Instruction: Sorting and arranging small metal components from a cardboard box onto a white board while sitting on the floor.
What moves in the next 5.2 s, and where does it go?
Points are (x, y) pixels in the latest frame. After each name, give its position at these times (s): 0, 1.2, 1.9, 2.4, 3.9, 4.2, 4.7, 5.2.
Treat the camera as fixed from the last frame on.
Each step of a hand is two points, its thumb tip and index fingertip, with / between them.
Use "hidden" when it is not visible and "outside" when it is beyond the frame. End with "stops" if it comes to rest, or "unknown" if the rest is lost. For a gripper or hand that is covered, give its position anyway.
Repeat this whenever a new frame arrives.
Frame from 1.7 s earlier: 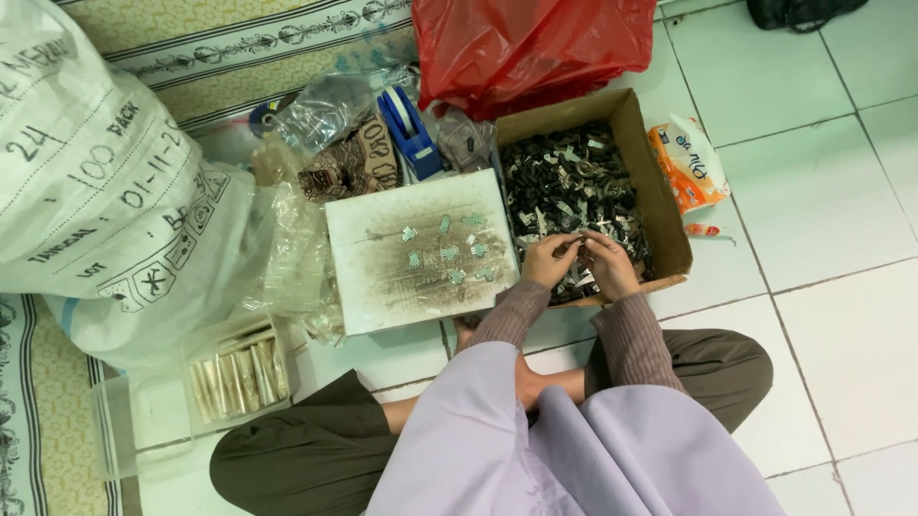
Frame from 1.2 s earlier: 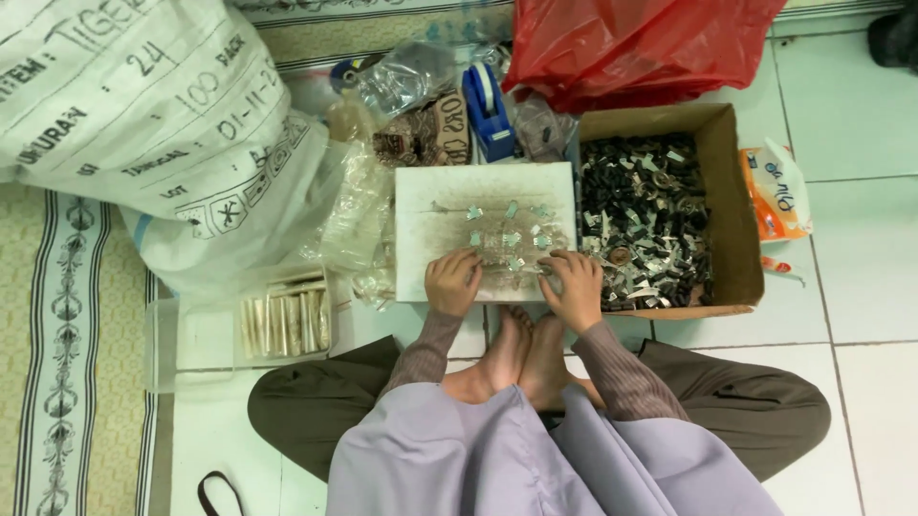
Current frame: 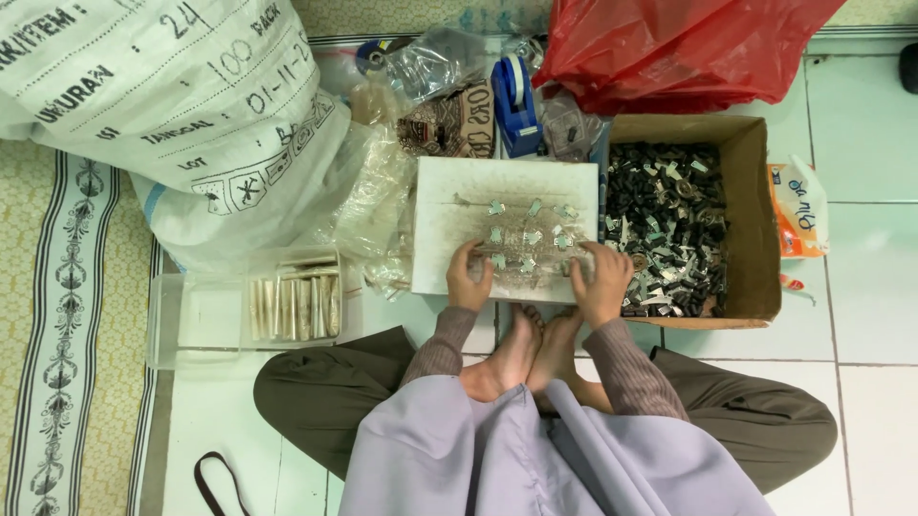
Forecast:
small silver metal clip: hidden hidden hidden hidden hidden (675, 238) (671, 245) (587, 263)
left hand: (488, 258)/(480, 239) (612, 288)/(614, 259) (627, 270)/(626, 260) (664, 233)/(661, 229) (672, 244)/(663, 240) (659, 231)/(656, 232) (671, 247)/(666, 241) (593, 271)/(586, 260)
right hand: (573, 256)/(580, 241) (633, 275)/(655, 254) (654, 245)/(660, 241) (677, 234)/(687, 236) (677, 239)/(677, 232) (698, 238)/(702, 230) (676, 245)/(679, 238) (591, 266)/(591, 261)

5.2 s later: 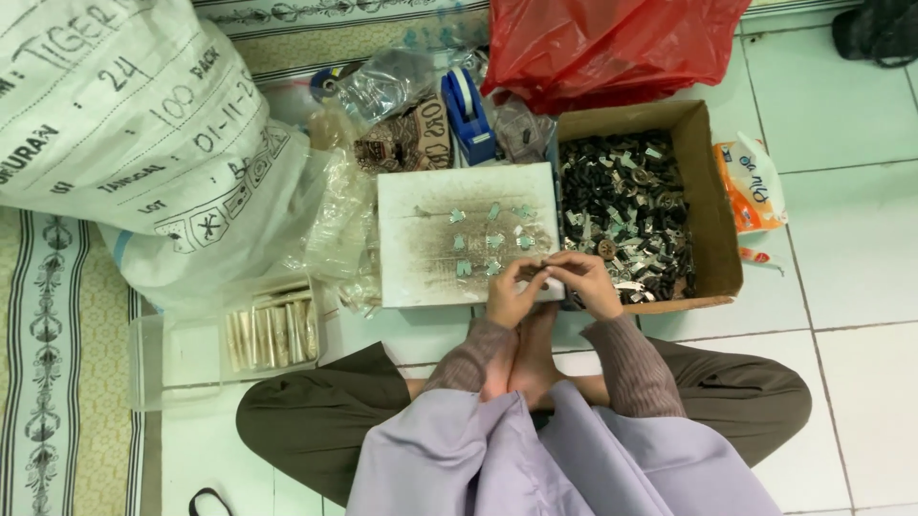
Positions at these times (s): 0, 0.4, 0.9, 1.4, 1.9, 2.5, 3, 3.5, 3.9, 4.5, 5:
small clear plastic bag: hidden hidden hidden hidden hidden hidden hidden (351, 285) (344, 278) (319, 267) (391, 266)
small silver metal clip: (542, 267) (427, 264) (442, 259) (446, 262) (438, 264) (443, 260) (437, 269) (437, 269) (437, 269) (437, 269) hidden
left hand: (548, 274)/(540, 264) (426, 263)/(422, 262) (459, 274)/(438, 255) (453, 272)/(439, 250) (448, 261)/(438, 255) (470, 274)/(465, 262) (397, 274)/(390, 259) (359, 289)/(342, 275) (353, 286)/(344, 279) (365, 298)/(361, 283) (423, 291)/(404, 280)
right hand: (546, 270)/(545, 265) (511, 273)/(512, 253) (530, 270)/(526, 255) (532, 266)/(528, 255) (529, 262)/(531, 254) (538, 266)/(538, 253) (465, 270)/(460, 257) (328, 278)/(343, 262) (327, 272)/(338, 267) (329, 282)/(353, 256) (441, 258)/(417, 263)

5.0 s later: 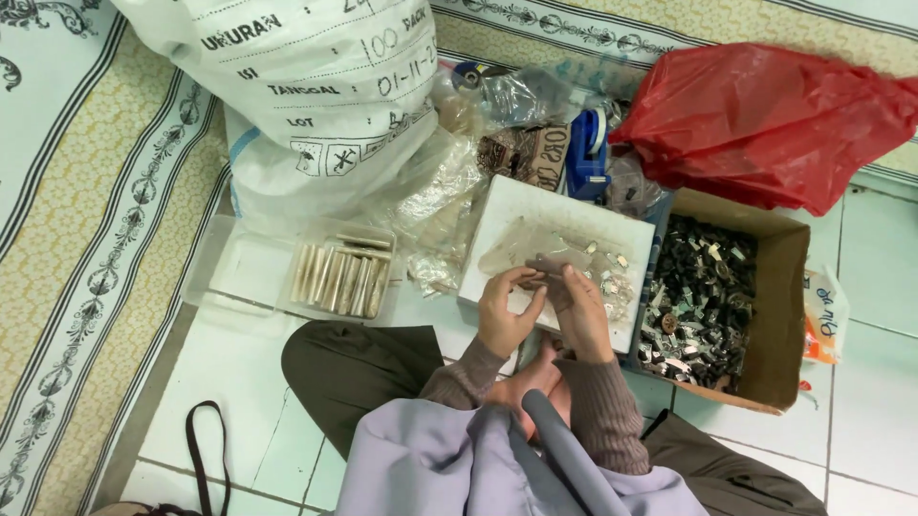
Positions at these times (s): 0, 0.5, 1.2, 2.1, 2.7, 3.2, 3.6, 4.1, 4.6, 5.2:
small clear plastic bag: (524, 254) (573, 276) (545, 255) (496, 272) (512, 277) (508, 266) (477, 249) (479, 252) (530, 274) (517, 266)
small silver metal clip: hidden hidden hidden hidden hidden hidden (547, 285) (539, 285) (568, 260) hidden
left hand: (543, 288)/(533, 271) (557, 285)/(546, 283) (486, 283)/(481, 269) (481, 264)/(476, 263) (504, 262)/(499, 262) (488, 255)/(483, 254) (449, 236)/(434, 218) (462, 231)/(460, 223) (519, 257)/(516, 249) (501, 247)/(502, 241)
right hand: (571, 266)/(548, 261) (561, 285)/(550, 269) (505, 299)/(506, 273) (519, 286)/(519, 278) (518, 272)/(521, 260) (544, 256)/(545, 245) (542, 299)/(553, 282) (536, 299)/(539, 276) (559, 269)/(564, 251) (570, 249)/(567, 236)

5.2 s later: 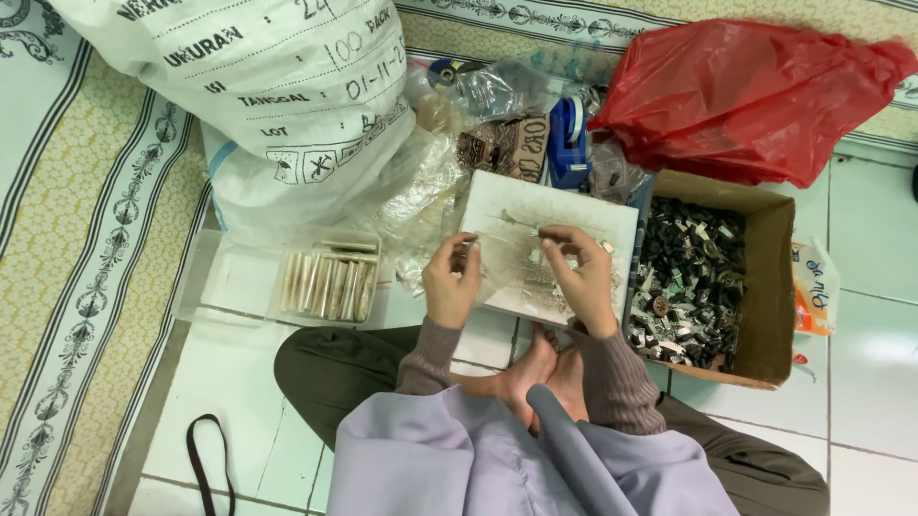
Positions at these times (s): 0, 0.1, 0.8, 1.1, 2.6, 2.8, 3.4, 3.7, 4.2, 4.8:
small clear plastic bag: (492, 264) (454, 258) (493, 266) (495, 266) (505, 270) (512, 272) (521, 280) (471, 255) (560, 272) (557, 275)
small silver metal clip: (536, 231) (536, 231) (536, 231) (536, 231) (538, 240) (533, 246) (520, 263) hidden hidden hidden
left hand: (475, 246)/(475, 239) (435, 238)/(433, 234) (477, 246)/(475, 241) (483, 249)/(480, 243) (488, 248)/(490, 242) (497, 251)/(498, 245) (509, 251)/(509, 246) (448, 228)/(445, 220) (552, 258)/(549, 247) (551, 260)/(548, 250)
right hand: (543, 242)/(540, 229) (545, 232)/(545, 222) (529, 268)/(530, 248) (523, 263)/(523, 243) (540, 251)/(538, 234) (525, 256)/(529, 245) (523, 269)/(522, 256) (570, 234)/(572, 229) (558, 274)/(561, 263) (562, 274)/(568, 254)

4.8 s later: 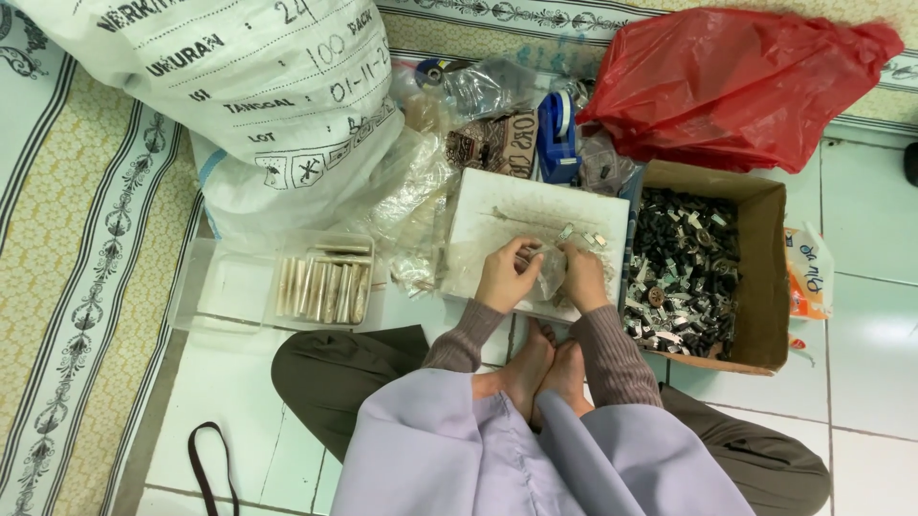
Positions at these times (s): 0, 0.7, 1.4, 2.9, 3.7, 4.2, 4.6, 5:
small clear plastic bag: (546, 272) (537, 269) (537, 269) (527, 254) (522, 260) (519, 260) (526, 253) (501, 246)
small silver metal clip: (567, 231) (567, 231) (567, 231) hidden (585, 255) (595, 241) hidden hidden
left hand: (540, 258)/(537, 247) (534, 255)/(531, 246) (532, 253)/(530, 243) (531, 241)/(528, 233) (550, 247)/(547, 239) (547, 248)/(545, 240) (533, 241)/(532, 234) (484, 214)/(485, 208)
right hand: (555, 271)/(560, 250) (563, 275)/(567, 269) (545, 273)/(549, 259) (549, 249)/(555, 242) (591, 272)/(588, 259) (585, 252)/(595, 236) (595, 233)/(596, 226) (590, 246)/(591, 234)

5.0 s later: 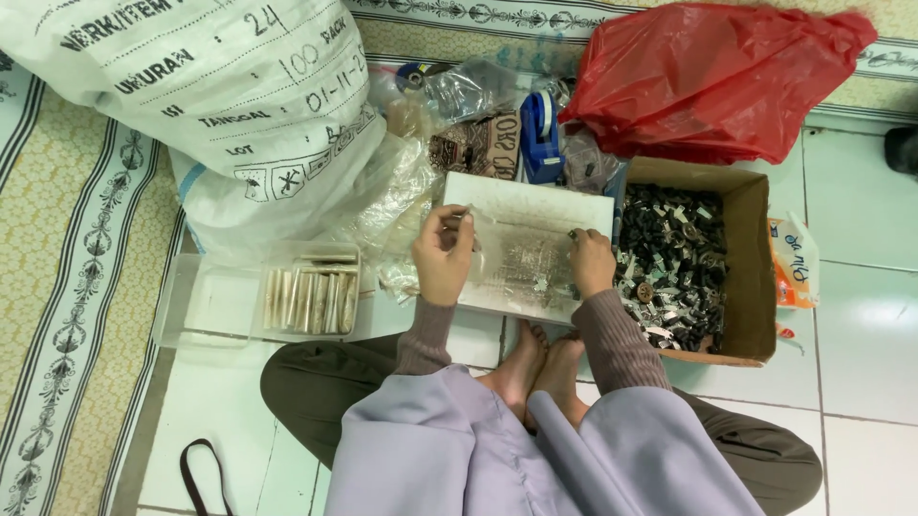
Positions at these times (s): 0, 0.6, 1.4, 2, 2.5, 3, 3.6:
small clear plastic bag: (485, 249) (536, 262) (533, 264) (552, 261) (549, 266) (547, 265) (544, 259)
small silver metal clip: (575, 234) (570, 235) (549, 245) hidden hidden hidden hidden
small silver metal clip: hidden hidden hidden (571, 288) (573, 259) (564, 249) hidden
left hand: (467, 218)/(468, 212) (522, 241)/(522, 235) (510, 235)/(509, 231) (521, 232)/(520, 228) (533, 238)/(533, 233) (527, 233)/(526, 228) (518, 232)/(510, 234)
right hand: (577, 245)/(578, 232) (567, 245)/(571, 233) (550, 247)/(555, 244) (568, 296)/(565, 289) (571, 268)/(575, 257) (566, 249)/(568, 243) (587, 275)/(569, 236)

